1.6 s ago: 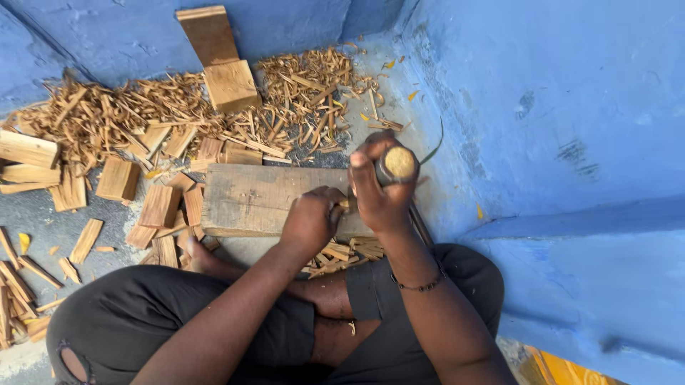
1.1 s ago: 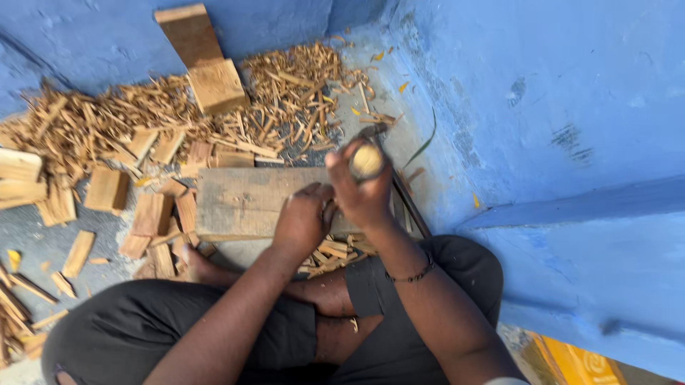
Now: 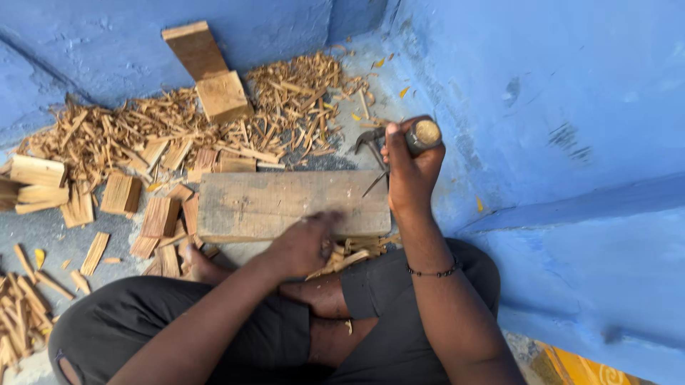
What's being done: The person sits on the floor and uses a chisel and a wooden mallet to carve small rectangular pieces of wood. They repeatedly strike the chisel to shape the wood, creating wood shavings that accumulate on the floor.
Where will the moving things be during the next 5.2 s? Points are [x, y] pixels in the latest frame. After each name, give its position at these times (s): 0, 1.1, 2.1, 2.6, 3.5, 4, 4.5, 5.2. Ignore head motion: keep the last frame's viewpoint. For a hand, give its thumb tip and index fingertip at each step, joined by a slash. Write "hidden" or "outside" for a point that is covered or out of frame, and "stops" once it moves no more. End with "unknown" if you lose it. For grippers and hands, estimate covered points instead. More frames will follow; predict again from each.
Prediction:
wooden-handled chisel: [398, 156] [358, 173] [366, 176] [355, 181] [360, 177] [367, 185] [374, 184] [369, 178]
left hand: [326, 245]/[339, 213] [335, 212]/[338, 199] [338, 210]/[337, 202] stops
right hand: [392, 127]/[398, 136] [348, 150]/[359, 161] [344, 150]/[351, 162] [324, 154]/[339, 175] [336, 151]/[351, 160] [351, 161]/[368, 169] [362, 162]/[375, 170] [351, 154]/[364, 167]

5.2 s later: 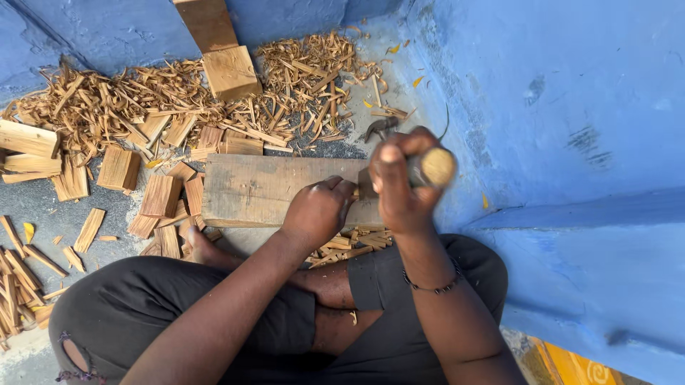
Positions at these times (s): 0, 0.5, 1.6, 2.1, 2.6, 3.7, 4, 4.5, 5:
wooden-handled chisel: [404, 174] [394, 167] [410, 155] [411, 156] [417, 153] [400, 148] [404, 149] [400, 146] [398, 148]
small rectangular wood piece: hidden hidden hidden hidden hidden [301, 184] [308, 185] [321, 190] [322, 186]
left hand: [349, 199]/[349, 191] [349, 198]/[348, 188] [322, 207]/[333, 192] [195, 178]/[190, 169] [196, 172]/[192, 161] [283, 189]/[299, 161] [297, 186]/[314, 173] [331, 204]/[316, 180] [325, 203]/[333, 171]
right hand: [387, 147]/[398, 162] [380, 140]/[392, 152] [403, 121]/[413, 134] [408, 122]/[421, 129] [417, 117]/[424, 130] [387, 120]/[396, 130] [392, 121]/[399, 131] [385, 119]/[392, 132] [383, 121]/[390, 133]

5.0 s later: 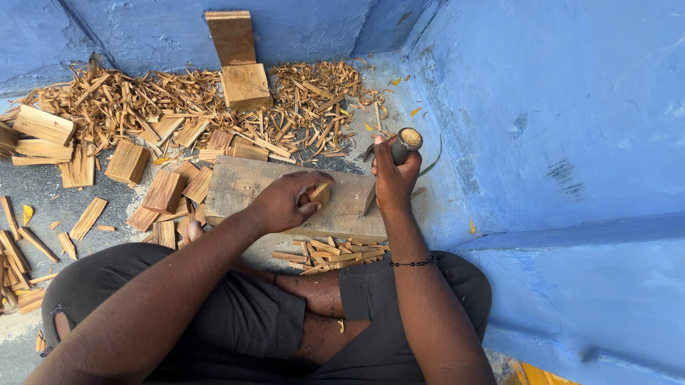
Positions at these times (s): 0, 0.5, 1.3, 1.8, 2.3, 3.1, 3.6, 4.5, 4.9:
wooden-handled chisel: [390, 165] [387, 164] [414, 168] [406, 165] [395, 163] [384, 165] [339, 180] [375, 177] [383, 170]
small rectangular wood piece: [319, 194] [309, 175] hidden hidden [303, 213] [323, 205] [327, 207] [336, 212] [346, 210]
left hand: [320, 209]/[331, 181] [325, 186]/[320, 164] [307, 236]/[324, 243] [273, 205]/[298, 222] [284, 187]/[311, 213] [309, 182]/[308, 186] [322, 193]/[336, 195] [338, 225]/[333, 198] [348, 225]/[348, 193]
right hand: [378, 140]/[383, 151] [376, 140]/[380, 153] [412, 135]/[414, 151] [397, 139]/[400, 152] [387, 138]/[392, 148] [363, 148]/[368, 154] [319, 184]/[322, 177] [352, 159]/[360, 163] [370, 141]/[375, 149]

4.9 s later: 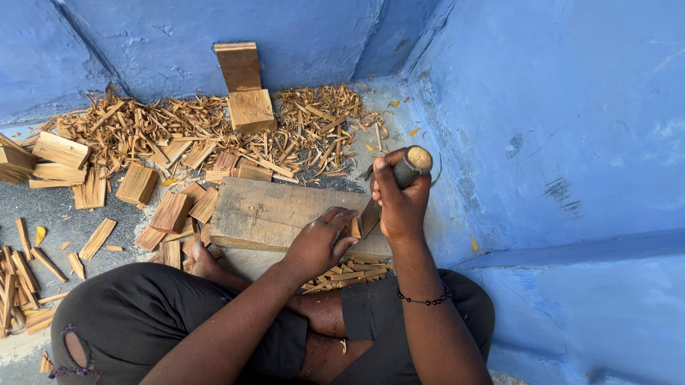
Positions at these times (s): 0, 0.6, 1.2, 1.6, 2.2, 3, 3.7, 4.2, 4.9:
wooden-handled chisel: [391, 189] [390, 184] [390, 187] [388, 188] [386, 195] [383, 198] [388, 203] [390, 197] [388, 197]
left hand: [356, 242]/[356, 210] [356, 246]/[357, 213] [356, 246]/[356, 212] [356, 246]/[356, 214] [356, 245]/[355, 214] [347, 241]/[349, 212] stops
right hand: [379, 161]/[384, 169] [377, 156]/[381, 164] [380, 156]/[384, 167] [380, 158]/[384, 169] [370, 168]/[377, 180] [367, 174]/[374, 184] [379, 180]/[386, 192] [383, 169]/[390, 186] [380, 171]/[387, 186]

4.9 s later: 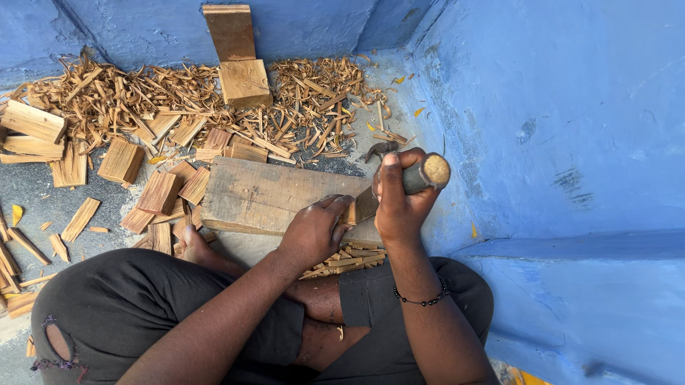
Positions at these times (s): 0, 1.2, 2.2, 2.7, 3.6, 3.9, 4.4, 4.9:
wooden-handled chisel: [395, 187] [389, 193] [419, 204] [427, 214] [379, 189] [381, 179] [375, 174] [363, 178]
small rectangular wood piece: [350, 213] [349, 209] [353, 202] [354, 207] [342, 207] [341, 203] [326, 201] [335, 214]
left hand: [344, 229]/[349, 195] [345, 225]/[349, 192] [345, 215]/[351, 183] [335, 218]/[346, 188] [339, 223]/[340, 193] [334, 218]/[340, 190] [327, 211]/[337, 190] [341, 220]/[339, 208]
right hand: [387, 158]/[394, 175] [380, 167]/[383, 181] [413, 187]/[420, 194] [427, 199]/[430, 208] [364, 164]/[373, 174] [368, 153]/[378, 161] [361, 161]/[377, 146] [342, 166]/[362, 153]

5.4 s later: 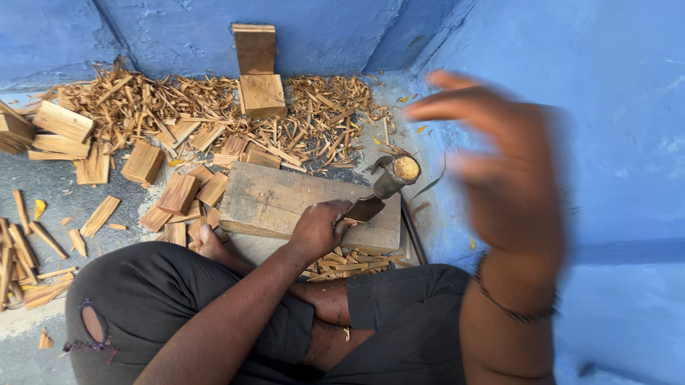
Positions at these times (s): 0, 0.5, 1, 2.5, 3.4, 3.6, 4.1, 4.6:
wooden-handled chisel: [382, 189] [375, 205] [369, 211] hidden hidden hidden hidden [358, 199]
left hand: [348, 222]/[354, 209] [347, 224]/[357, 211] [348, 224]/[356, 209] [346, 231]/[342, 219] [346, 231]/[349, 215] [345, 227]/[341, 210] [343, 231]/[347, 215] [347, 230]/[351, 214]
right hand: [418, 155]/[407, 127] [357, 159]/[346, 155] [329, 180]/[371, 185] [328, 212]/[352, 186] [338, 212]/[362, 188] [323, 205]/[354, 200] [329, 204]/[352, 185] [325, 193]/[342, 181]

